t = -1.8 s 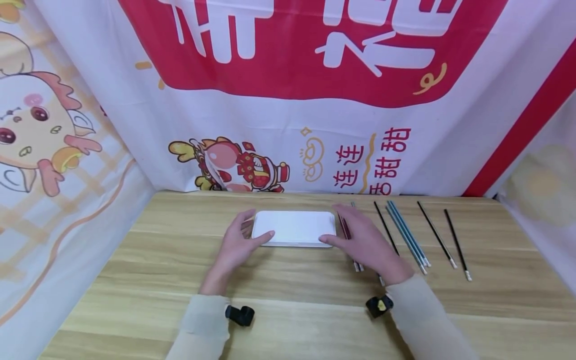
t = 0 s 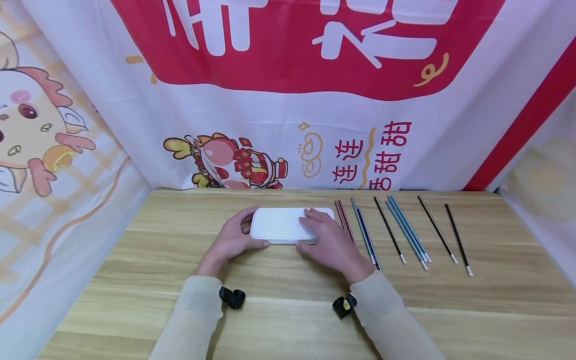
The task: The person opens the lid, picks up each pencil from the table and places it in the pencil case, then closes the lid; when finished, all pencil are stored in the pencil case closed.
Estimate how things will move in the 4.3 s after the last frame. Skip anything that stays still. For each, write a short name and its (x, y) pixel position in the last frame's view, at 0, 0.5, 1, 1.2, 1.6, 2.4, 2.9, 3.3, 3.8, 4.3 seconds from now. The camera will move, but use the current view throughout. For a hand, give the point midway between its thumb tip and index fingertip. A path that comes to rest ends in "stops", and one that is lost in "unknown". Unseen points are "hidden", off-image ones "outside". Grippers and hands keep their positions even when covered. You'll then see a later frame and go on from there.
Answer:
right hand: (294, 230) (283, 228) (280, 229) (279, 229) (280, 227) (280, 238) (282, 238) (285, 234) (308, 231) (317, 226)

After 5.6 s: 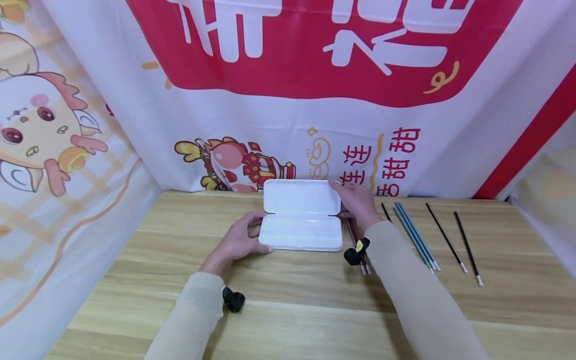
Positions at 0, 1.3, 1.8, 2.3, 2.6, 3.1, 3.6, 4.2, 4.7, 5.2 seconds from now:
black pencil with white tip: (468, 248) (468, 248) (468, 248) (481, 247) (481, 249) (481, 247) (476, 245) (471, 246) (467, 247) (466, 247)
right hand: (331, 186) (375, 211) (419, 226) (465, 248) (474, 256) (470, 264) stops

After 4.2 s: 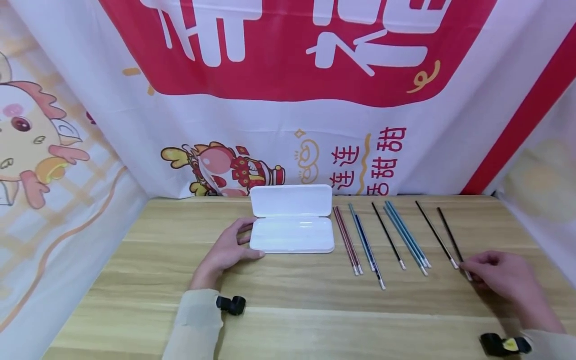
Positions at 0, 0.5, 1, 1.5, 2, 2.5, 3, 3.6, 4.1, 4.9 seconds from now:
black pencil with white tip: (454, 243) (451, 244) (450, 243) (450, 222) (443, 215) (388, 211) (339, 216) (304, 225) (295, 231) (292, 235)
right hand: (460, 264) (459, 266) (460, 263) (465, 246) (460, 241) (410, 229) (364, 224) (330, 225) (317, 227) (312, 231)

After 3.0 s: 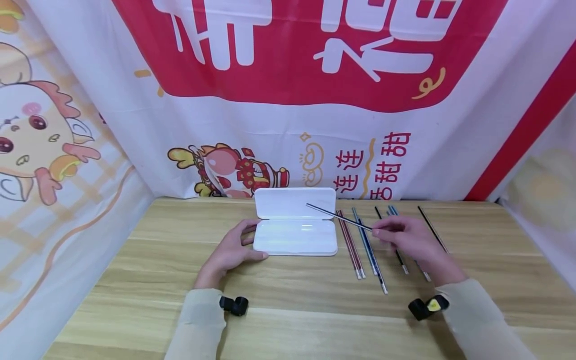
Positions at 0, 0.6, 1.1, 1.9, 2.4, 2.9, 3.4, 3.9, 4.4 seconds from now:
black pencil with white tip: (343, 219) (308, 227) (298, 233) stops
right hand: (367, 228) (333, 228) (321, 229) (315, 233) (315, 233) (321, 223) (341, 228) (350, 227) (394, 235)

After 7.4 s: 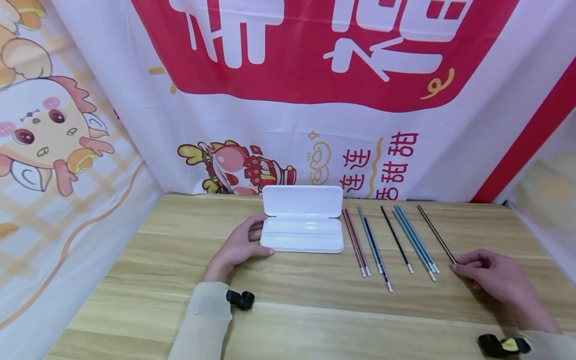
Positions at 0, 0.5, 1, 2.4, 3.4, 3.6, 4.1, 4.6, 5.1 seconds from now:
black pencil with white tip: (439, 237) (438, 237) (438, 236) (441, 214) (370, 211) (353, 214) (317, 220) (306, 227) (299, 229)
right hand: (450, 261) (450, 262) (452, 261) (462, 241) (400, 221) (380, 220) (345, 219) (332, 221) (325, 225)

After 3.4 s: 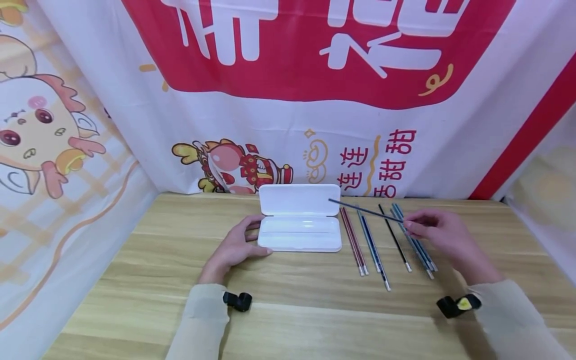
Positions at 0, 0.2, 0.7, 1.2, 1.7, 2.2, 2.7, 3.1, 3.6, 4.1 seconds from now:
black pencil with white tip: (368, 211) (351, 214) (314, 221) (303, 227) (297, 229) stops
right hand: (398, 220) (378, 219) (342, 218) (329, 220) (323, 224) (323, 227) (324, 228) (329, 218) (349, 214) (358, 221)

